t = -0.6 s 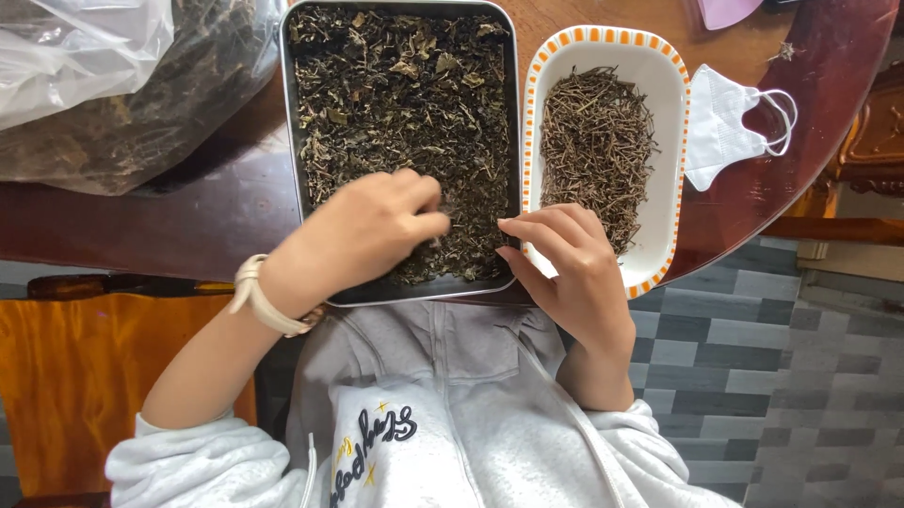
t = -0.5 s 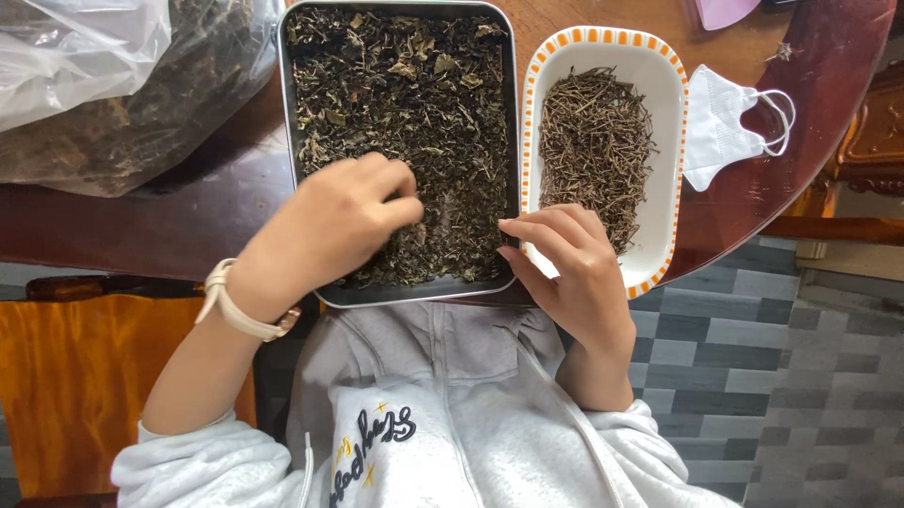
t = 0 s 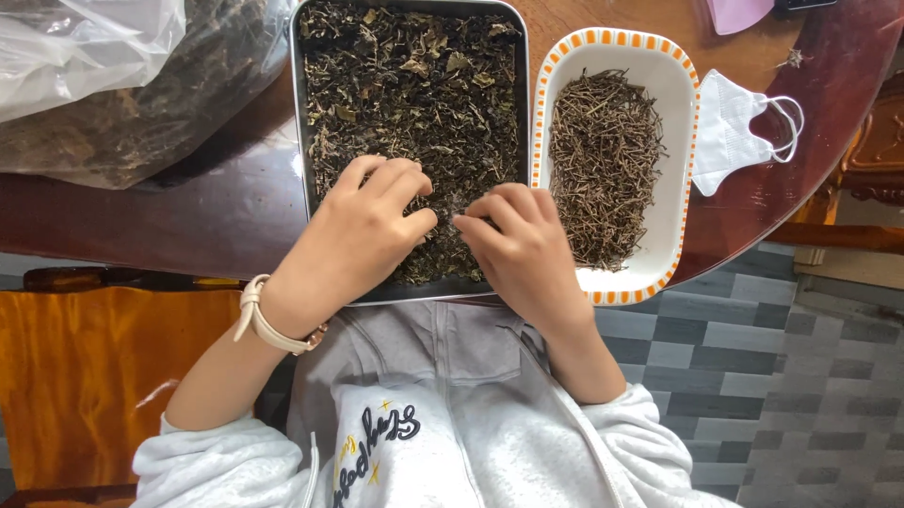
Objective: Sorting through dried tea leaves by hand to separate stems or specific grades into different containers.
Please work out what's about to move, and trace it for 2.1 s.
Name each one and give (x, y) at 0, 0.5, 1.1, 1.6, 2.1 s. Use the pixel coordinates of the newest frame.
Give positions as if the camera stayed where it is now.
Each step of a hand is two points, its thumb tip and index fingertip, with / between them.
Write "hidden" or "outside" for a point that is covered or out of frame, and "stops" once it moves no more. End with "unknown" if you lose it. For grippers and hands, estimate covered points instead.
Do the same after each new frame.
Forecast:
small dried tea stem: hidden hidden (451, 248) (452, 246) (511, 238)
left hand: (415, 211)/(412, 220) (416, 212)/(410, 228) (444, 251)/(448, 245) (442, 252)/(456, 229) (435, 243)/(441, 227)
right hand: (466, 223)/(461, 222) (466, 222)/(462, 230) (481, 234)/(481, 237) (457, 248)/(452, 257) (529, 229)/(515, 235)

